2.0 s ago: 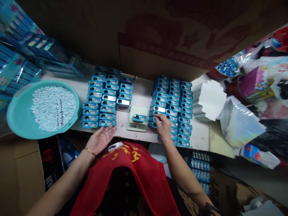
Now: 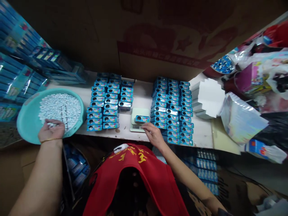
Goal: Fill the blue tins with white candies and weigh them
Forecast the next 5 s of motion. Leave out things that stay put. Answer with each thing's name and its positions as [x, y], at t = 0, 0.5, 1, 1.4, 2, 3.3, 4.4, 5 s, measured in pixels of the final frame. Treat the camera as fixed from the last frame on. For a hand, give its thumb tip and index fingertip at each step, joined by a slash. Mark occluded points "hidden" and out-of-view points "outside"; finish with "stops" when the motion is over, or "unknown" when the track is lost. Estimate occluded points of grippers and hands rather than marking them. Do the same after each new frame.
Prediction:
blue candy tin: [142, 119] [142, 119] [142, 119] [142, 119] [142, 119] [124, 110] stops
handful of white candies: hidden [120, 138] [125, 132] [117, 137] [115, 137] [108, 139] [117, 137] [120, 136]
right hand: [145, 129]/[139, 128] [125, 140]/[122, 138] [141, 121]/[138, 118] [153, 120]/[152, 119] [150, 118]/[147, 116] [140, 120]/[138, 115] [150, 129]/[147, 125] [150, 134]/[149, 126]

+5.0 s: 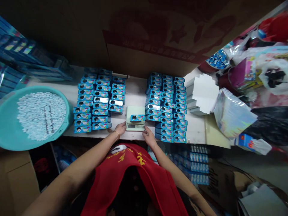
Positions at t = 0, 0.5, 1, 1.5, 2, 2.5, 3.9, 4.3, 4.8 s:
blue candy tin: [138, 118] [138, 118] [138, 118] [138, 118] [138, 118] [138, 118] [138, 118] [137, 118] [114, 116]
handful of white candies: [110, 138] [113, 136] [108, 138] [108, 136] [108, 133] [109, 131] [111, 126] [90, 145] [84, 145]
left hand: [127, 127]/[128, 122] [114, 132]/[116, 130] [109, 134]/[112, 130] [133, 119]/[135, 117] [134, 119]/[139, 116] [111, 127]/[112, 122] [114, 121]/[115, 117] [91, 138]/[92, 134] [85, 139]/[88, 135]
right hand: [143, 133]/[143, 125] [151, 131]/[149, 124] [143, 122]/[143, 111] [149, 127]/[146, 122] [152, 130]/[149, 126] [153, 127]/[152, 121] [153, 124]/[151, 117] [141, 121]/[139, 112] [118, 120]/[115, 113]

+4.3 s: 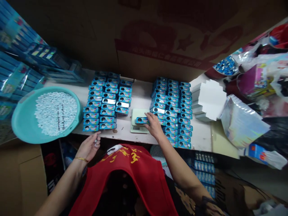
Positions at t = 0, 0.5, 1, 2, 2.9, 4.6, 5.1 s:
blue candy tin: [142, 120] [121, 117] stops
blue candy tin: [158, 121] [158, 121] [156, 122] [143, 120] stops
handful of white candies: [97, 143] [93, 142] [103, 138] [109, 134] hidden hidden hidden
handful of white candies: hidden hidden hidden hidden hidden [49, 115] [114, 140]
left hand: [99, 136]/[100, 133] [94, 136]/[96, 133] [105, 133]/[107, 130] [111, 134]/[112, 128] [142, 121]/[145, 122] [47, 111]/[47, 111] [116, 130]/[118, 130]
right hand: [146, 123]/[145, 114] [124, 121]/[122, 114] [159, 126]/[157, 125] [159, 124]/[156, 122] [160, 133]/[157, 130] [143, 151]/[141, 147] [120, 144]/[116, 139]

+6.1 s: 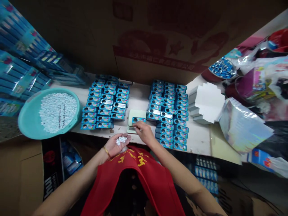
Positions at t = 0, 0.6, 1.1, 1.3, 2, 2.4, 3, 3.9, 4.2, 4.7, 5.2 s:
blue candy tin: [139, 121] [139, 121] [139, 121] [139, 121] [139, 121] [139, 121] [139, 121] [117, 124] stops
blue candy tin: [154, 117] [154, 117] [154, 117] [154, 117] [154, 117] [154, 117] [154, 117] [154, 117] [154, 117] [150, 120] [139, 122]
handful of white candies: [121, 140] [116, 142] [117, 146] [116, 148] [118, 146] [117, 146] [117, 145] [95, 152] [97, 149] [105, 146] [110, 144]
left hand: [123, 135]/[126, 134] [117, 136]/[120, 134] [120, 138]/[122, 138] [121, 140]/[121, 140] [120, 139]/[124, 138] [120, 139]/[124, 138] [120, 139]/[124, 138] [98, 145]/[100, 142] [99, 143]/[101, 141] [107, 139]/[109, 138] [111, 138]/[114, 135]
right hand: [135, 128]/[131, 127] [141, 119]/[137, 117] [123, 146]/[118, 144] [121, 148]/[119, 148] [138, 121]/[135, 120] [147, 123]/[145, 120] [132, 130]/[129, 127] [120, 128]/[118, 121] [137, 122]/[136, 118] [152, 122]/[150, 121] [147, 124]/[145, 120]

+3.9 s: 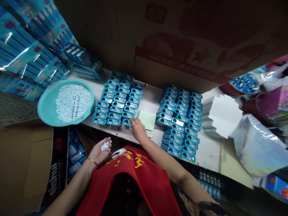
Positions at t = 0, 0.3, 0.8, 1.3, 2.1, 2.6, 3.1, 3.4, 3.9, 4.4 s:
blue candy tin: [164, 122] [164, 122] [161, 124] [151, 124] [150, 124] [151, 124] [151, 124] [151, 124] [151, 124] [145, 130]
handful of white candies: [105, 146] [107, 144] [115, 142] [120, 141] [118, 142] [126, 139] [124, 138] [123, 138] [124, 138] [128, 135]
left hand: [108, 140]/[110, 138] [109, 138]/[111, 137] [117, 136]/[119, 135] [122, 136]/[124, 133] [119, 137]/[122, 135] [128, 134]/[132, 132] [125, 133]/[128, 131] [124, 133]/[127, 131] [125, 133]/[128, 131] [129, 128]/[132, 128]
right hand: [131, 127]/[130, 120] [148, 124]/[148, 119] [165, 127]/[162, 125] [159, 128]/[157, 123] [154, 129]/[157, 121] [155, 131]/[159, 122] [153, 129]/[156, 121] [153, 128]/[154, 121] [154, 129]/[153, 122] [152, 134]/[149, 125]

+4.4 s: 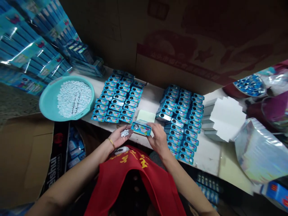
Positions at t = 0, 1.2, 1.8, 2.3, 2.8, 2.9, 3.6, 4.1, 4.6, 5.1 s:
blue candy tin: [141, 129] [148, 122] [148, 121] [148, 121] [150, 99] [150, 91] stops
blue candy tin: [165, 117] [165, 117] [165, 117] [165, 117] [164, 116] [164, 116] [163, 114] [147, 119] stops
handful of white candies: [125, 133] hidden hidden hidden [104, 128] [98, 134] [101, 133] [104, 140] [106, 140] [109, 140]
left hand: [126, 127]/[129, 127] [124, 123]/[122, 123] [128, 119]/[127, 119] [125, 118]/[126, 119] [107, 123]/[109, 122] [102, 129]/[103, 127] [105, 129]/[106, 127] [107, 134]/[109, 130] [108, 136]/[110, 131] [111, 136]/[113, 131]
right hand: [148, 133]/[146, 125] [151, 128]/[155, 120] [165, 139]/[163, 136] [161, 131]/[160, 126] [151, 99]/[152, 95] [151, 92]/[151, 88] [162, 118]/[161, 119] [147, 122]/[145, 120] [157, 127]/[159, 120] [153, 126]/[155, 117]

